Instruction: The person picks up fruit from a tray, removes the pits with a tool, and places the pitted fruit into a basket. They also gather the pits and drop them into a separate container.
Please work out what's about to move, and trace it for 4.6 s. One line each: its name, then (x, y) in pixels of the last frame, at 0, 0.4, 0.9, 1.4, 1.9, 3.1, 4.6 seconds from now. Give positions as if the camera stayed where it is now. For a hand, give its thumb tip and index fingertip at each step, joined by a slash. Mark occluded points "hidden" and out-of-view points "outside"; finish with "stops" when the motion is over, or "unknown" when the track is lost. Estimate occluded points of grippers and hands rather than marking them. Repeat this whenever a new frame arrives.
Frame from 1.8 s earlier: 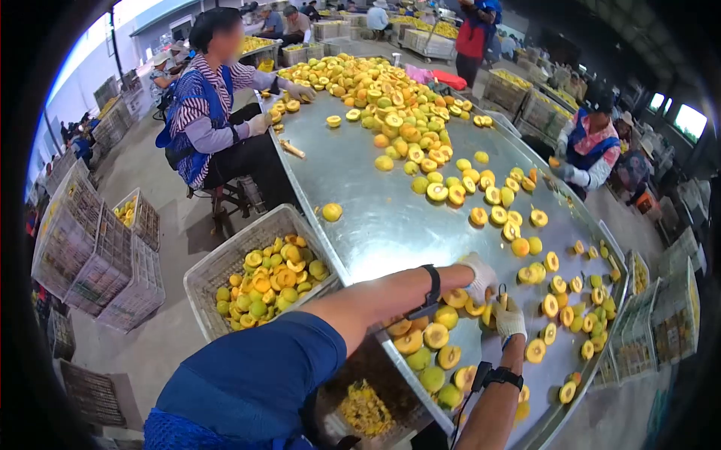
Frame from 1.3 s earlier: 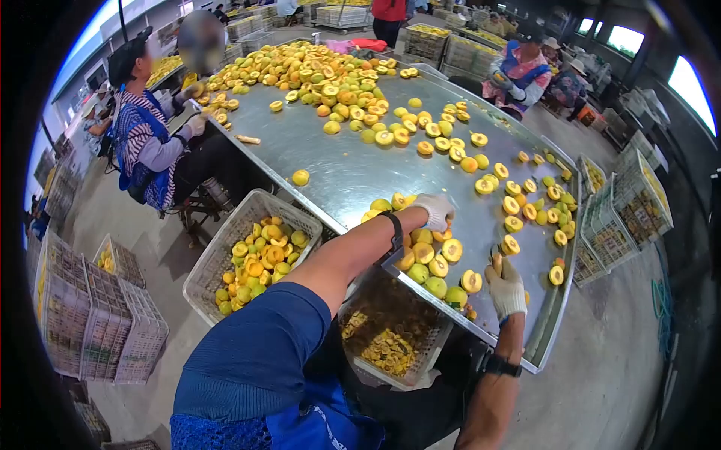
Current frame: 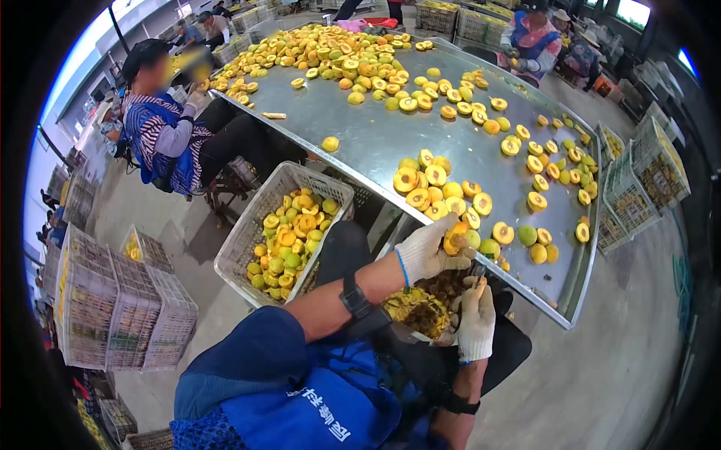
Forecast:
wooden-handled pitting tool: (480, 283) (476, 290) (494, 292) (481, 299) (474, 293) (479, 289) (481, 275)
orange peach half: (456, 238) (457, 259) (479, 283) (467, 299) (464, 291) (381, 212) hidden
left hand: (468, 245)/(467, 232) (467, 266)/(466, 250) (474, 278)/(482, 272) (465, 302)/(466, 300) (464, 293)/(465, 296) (372, 217)/(385, 201) (450, 197)/(451, 195)
right hand: (469, 291)/(465, 284) (463, 293)/(456, 293) (473, 297)/(476, 290) (466, 306)/(466, 299) (461, 300)/(468, 299) (463, 290)/(467, 296) (479, 279)/(471, 282)

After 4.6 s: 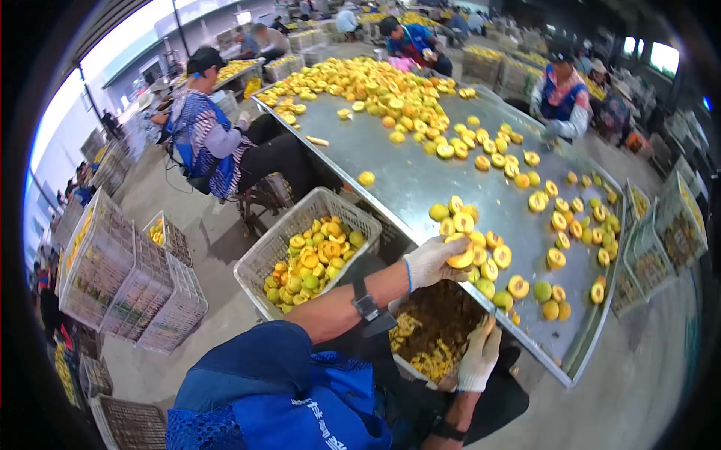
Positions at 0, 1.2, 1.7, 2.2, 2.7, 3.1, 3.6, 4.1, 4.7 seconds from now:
wooden-handled pitting tool: (489, 323) (459, 325) (455, 324) (451, 329) (469, 335) (476, 335) (492, 342) (489, 342) (484, 337)
yellow-orange peach half: (458, 252) (465, 306) (463, 307) (466, 317) (455, 292) hidden hidden hidden hidden
yellow-green peach half: hidden hidden hidden hidden hidden hidden hidden (460, 238) (459, 292)
left hand: (470, 244)/(472, 243) (460, 279)/(474, 291) (463, 274)/(476, 300) (475, 279)/(480, 315) (457, 268)/(464, 277) (394, 212)/(384, 213) (457, 253)/(447, 245) (468, 243)/(465, 231) (458, 283)/(469, 281)
right hand: (486, 326)/(478, 329) (450, 330)/(464, 319) (444, 331)/(444, 324) (448, 334)/(441, 339) (466, 340)/(454, 346) (474, 337)/(462, 344) (483, 343)/(477, 347) (480, 343)/(475, 346) (474, 340)/(469, 344)

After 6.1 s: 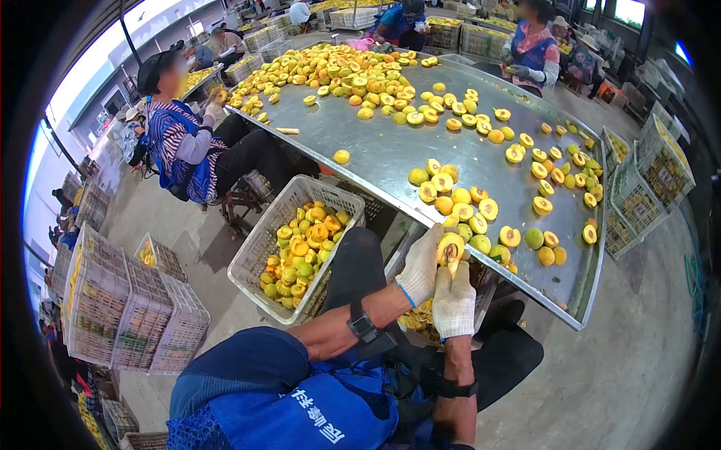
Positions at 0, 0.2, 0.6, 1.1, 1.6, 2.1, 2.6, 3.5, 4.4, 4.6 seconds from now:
wooden-handled pitting tool: (453, 264) (450, 267) (454, 272) (466, 268) (469, 278) (462, 278) (468, 284) (468, 286) (448, 288) (448, 292)
yellow-green peach half: (449, 249) (449, 250) (457, 255) (474, 246) (476, 259) (475, 266) (479, 273) (478, 270) (392, 222) (318, 210)
left hand: (437, 226)/(456, 233) (438, 230)/(455, 233) (456, 238)/(468, 245) (470, 224)/(482, 235) (477, 228)/(488, 253) (484, 230)/(484, 263) (492, 243)/(491, 272) (479, 242)/(491, 265) (402, 225)/(399, 205) (317, 196)/(320, 195)
right hand: (444, 270)/(453, 262) (441, 271)/(448, 265) (445, 278)/(451, 270) (460, 272)/(461, 268) (457, 284)/(456, 291) (455, 286)/(457, 294) (457, 292)/(459, 302) (459, 293)/(454, 300) (442, 292)/(449, 301) (445, 294)/(453, 301)

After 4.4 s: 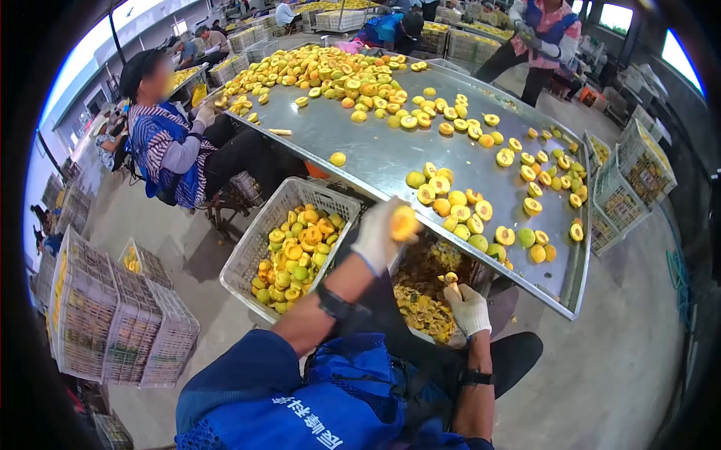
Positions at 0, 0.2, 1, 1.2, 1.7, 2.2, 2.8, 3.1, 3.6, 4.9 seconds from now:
wooden-handled pitting tool: (453, 286) (452, 290) (473, 294) (490, 282) (499, 278) (501, 280) (500, 265) (499, 271) (491, 291) (469, 265)
yellow-green peach half: (403, 223) (322, 212) hidden hidden hidden hidden hidden hidden hidden hidden
yellow peach half: (449, 224) (449, 224) (451, 217) (451, 215) (480, 268) (485, 256) (479, 265) (475, 273) (472, 260) (467, 252)
left hand: (414, 226)/(409, 207) (321, 198)/(323, 197) (456, 221)/(454, 216) (458, 208)/(458, 204) (490, 265)/(486, 268) (493, 251)/(497, 246) (477, 246)/(489, 246) (475, 245)/(484, 248) (458, 230)/(478, 241) (465, 230)/(476, 239)
right hand: (448, 289)/(454, 298) (450, 292)/(456, 298) (468, 297)/(469, 297) (481, 286)/(477, 285) (488, 278)/(488, 272) (499, 286)/(492, 288) (489, 270)/(494, 264) (482, 276)/(488, 273) (476, 293)/(477, 293) (461, 273)/(468, 261)

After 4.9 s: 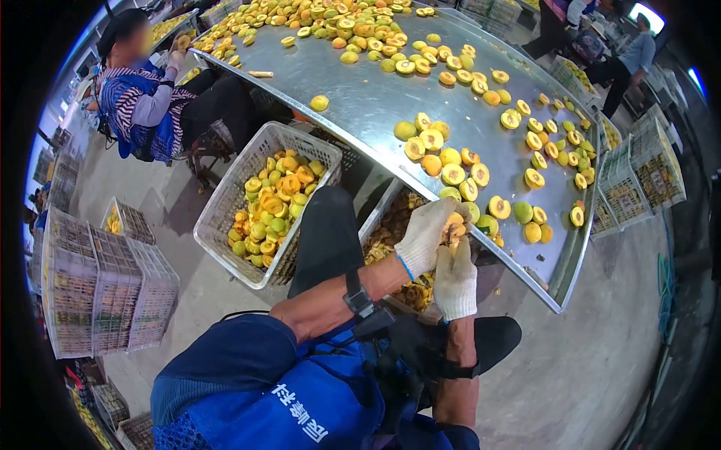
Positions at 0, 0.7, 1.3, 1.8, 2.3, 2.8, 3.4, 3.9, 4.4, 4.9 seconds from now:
wooden-handled pitting tool: (454, 242) (460, 252) (466, 249) (464, 238) (465, 224) (473, 227) (461, 262) (422, 251) (490, 293) (551, 409)
yellow peach half: (453, 228) (470, 238) (478, 231) (482, 205) (482, 190) (519, 167) (414, 196) (236, 206) hidden hidden
left hand: (453, 202)/(465, 214) (472, 212)/(481, 234) (482, 193)/(490, 227) (485, 191)/(485, 210) (478, 168)/(485, 192) (520, 140)/(525, 175) (417, 171)/(415, 184) (232, 177)/(240, 191) (254, 181)/(241, 187) (540, 215)/(527, 227)
right hand: (443, 250)/(453, 237) (449, 259)/(447, 250) (456, 253)/(458, 252) (454, 246)/(454, 235) (456, 228)/(454, 229) (471, 240)/(461, 230) (468, 264)/(456, 280) (420, 241)/(411, 265) (484, 294)/(477, 309) (554, 400)/(546, 407)

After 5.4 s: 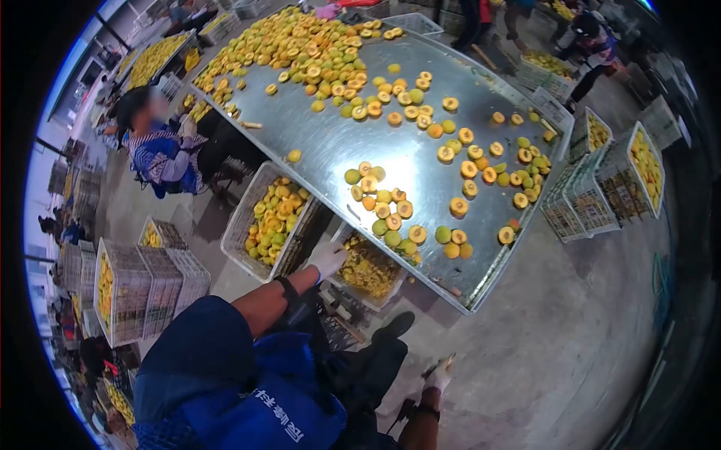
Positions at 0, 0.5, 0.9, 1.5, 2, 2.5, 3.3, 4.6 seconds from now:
wooden-handled pitting tool: (448, 361) (438, 257) (431, 251) (433, 253) (434, 254) (389, 262) (381, 277) (370, 269)
round yellow peach half: (404, 209) (404, 209) (404, 209) (402, 204) (396, 208) (372, 241) (370, 273) (364, 265)
left hand: (346, 251)/(343, 253) (391, 215)/(387, 214) (407, 207)/(400, 198) (406, 206)/(405, 202) (384, 202)/(401, 201) (374, 241)/(379, 234) (361, 267)/(372, 265) (359, 255)/(365, 256)
right hand: (447, 357)/(441, 360) (434, 254)/(434, 256) (427, 250)/(431, 251) (426, 252)/(431, 252) (426, 254)/(431, 254) (383, 265)/(382, 261) (371, 278)/(369, 279) (366, 276)/(369, 271)

